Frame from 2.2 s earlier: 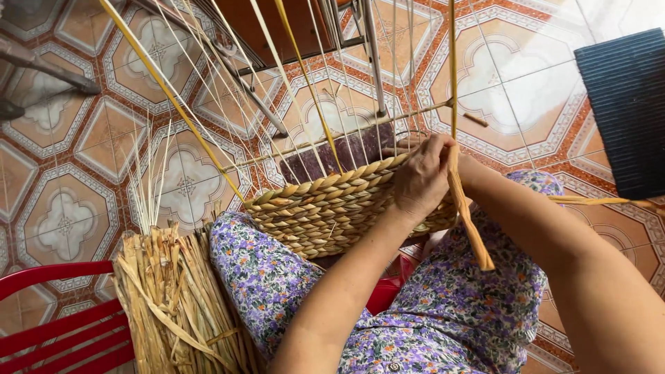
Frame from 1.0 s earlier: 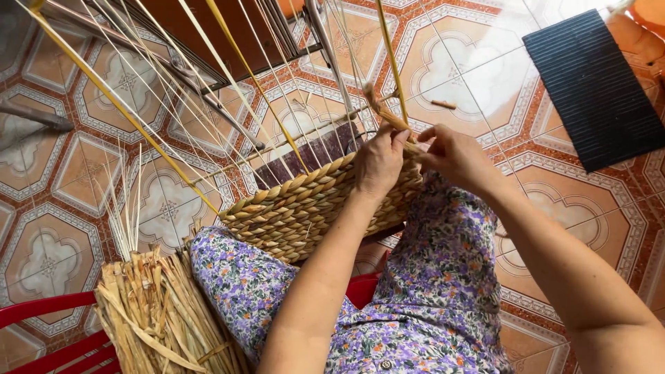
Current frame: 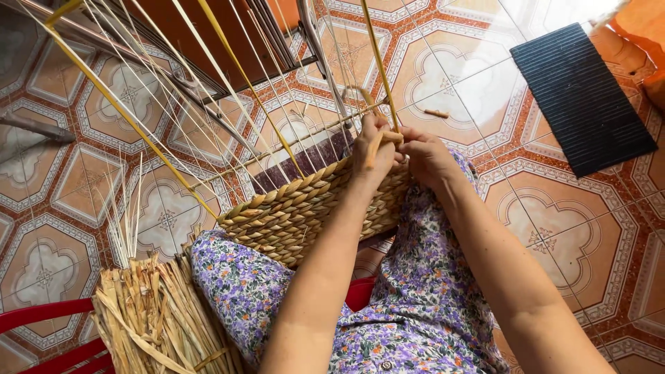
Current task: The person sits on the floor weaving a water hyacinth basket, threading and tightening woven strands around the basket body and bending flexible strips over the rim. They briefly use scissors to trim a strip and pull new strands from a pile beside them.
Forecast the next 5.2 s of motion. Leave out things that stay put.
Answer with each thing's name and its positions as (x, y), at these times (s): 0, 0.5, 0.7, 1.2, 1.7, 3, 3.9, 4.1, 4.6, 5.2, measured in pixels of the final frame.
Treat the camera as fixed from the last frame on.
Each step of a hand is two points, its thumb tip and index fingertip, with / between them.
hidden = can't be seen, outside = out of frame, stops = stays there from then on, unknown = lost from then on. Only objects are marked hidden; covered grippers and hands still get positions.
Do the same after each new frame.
short water hyacinth strand: (376, 143) (465, 186) (474, 180) (377, 127) (414, 54) hidden (348, 185) (350, 180) (350, 136) (354, 90)
long water hyacinth strand: (355, 90) (374, 96) (377, 129) (384, 253) (375, 205) (300, 127) (345, 150) (327, 247) (316, 239) (329, 236)
left hand: (392, 132)/(385, 125) (398, 141)/(384, 134) (387, 165)/(392, 154) (375, 230)/(379, 230) (386, 124)/(382, 124) (362, 140)/(370, 140) (340, 155)/(328, 140) (338, 163)/(330, 158) (341, 138)/(333, 133) (364, 131)/(359, 139)
right hand: (401, 148)/(389, 131) (401, 139)/(397, 131) (406, 144)/(405, 127) (390, 135)/(387, 125) (395, 122)/(392, 120) (376, 130)/(375, 121) (372, 127)/(376, 124) (373, 124)/(379, 120) (365, 139)/(362, 127) (372, 124)/(373, 122)

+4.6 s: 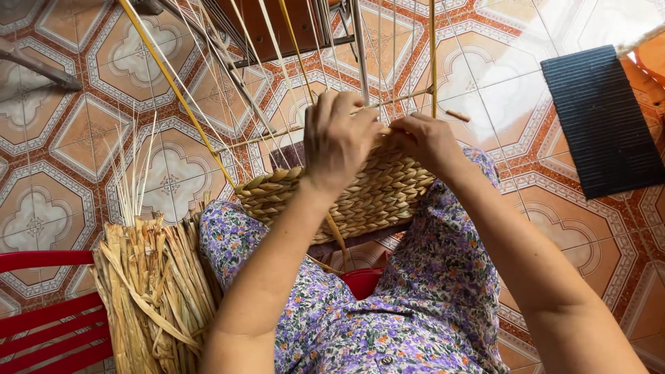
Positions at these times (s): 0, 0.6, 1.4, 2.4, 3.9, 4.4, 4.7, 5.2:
short water hyacinth strand: (382, 131) (390, 86) (373, 158) (364, 178) (359, 123) (367, 113) (371, 177) (352, 171)
long water hyacinth strand: (335, 229) (341, 228) (348, 232) (316, 136) (278, 96) (364, 194) (341, 214) (311, 167)
left hand: (376, 131)/(369, 125) (394, 128)/(387, 136) (354, 176)/(361, 137) (342, 106)/(365, 116) (371, 156)/(363, 148) (372, 143)/(373, 139) (343, 148)/(340, 145) (339, 198)/(336, 186)
right hand: (394, 136)/(393, 124) (401, 123)/(403, 122) (400, 125)/(396, 121) (386, 129)/(382, 129) (373, 135)/(377, 133) (375, 131)/(376, 127) (371, 141)/(364, 134) (379, 131)/(370, 121)

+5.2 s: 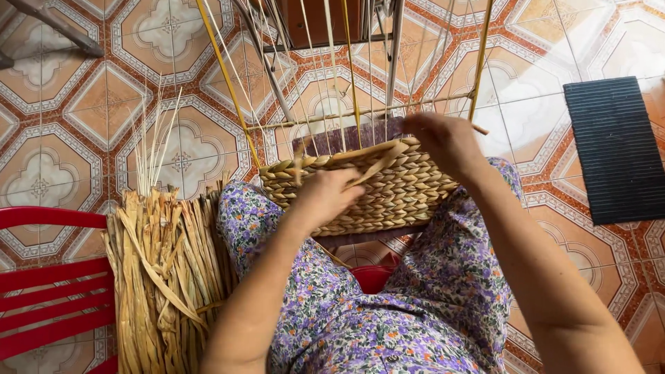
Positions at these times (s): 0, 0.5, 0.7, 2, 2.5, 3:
short water hyacinth strand: (378, 166) (353, 148) (356, 147) (369, 141) (384, 119) (361, 157)
long water hyacinth strand: (338, 158) (335, 109) (298, 89) (273, 179) (269, 182) (258, 194)
left hand: (362, 191)/(360, 180) (368, 179)/(362, 176) (374, 137)/(377, 140) (362, 151)/(361, 153) (374, 128)/(381, 122) (356, 146)/(345, 145)
right hand: (411, 129)/(403, 120) (385, 139)/(387, 137) (392, 133)/(395, 129) (370, 149)/(370, 135) (387, 131)/(383, 128) (378, 141)/(372, 131)

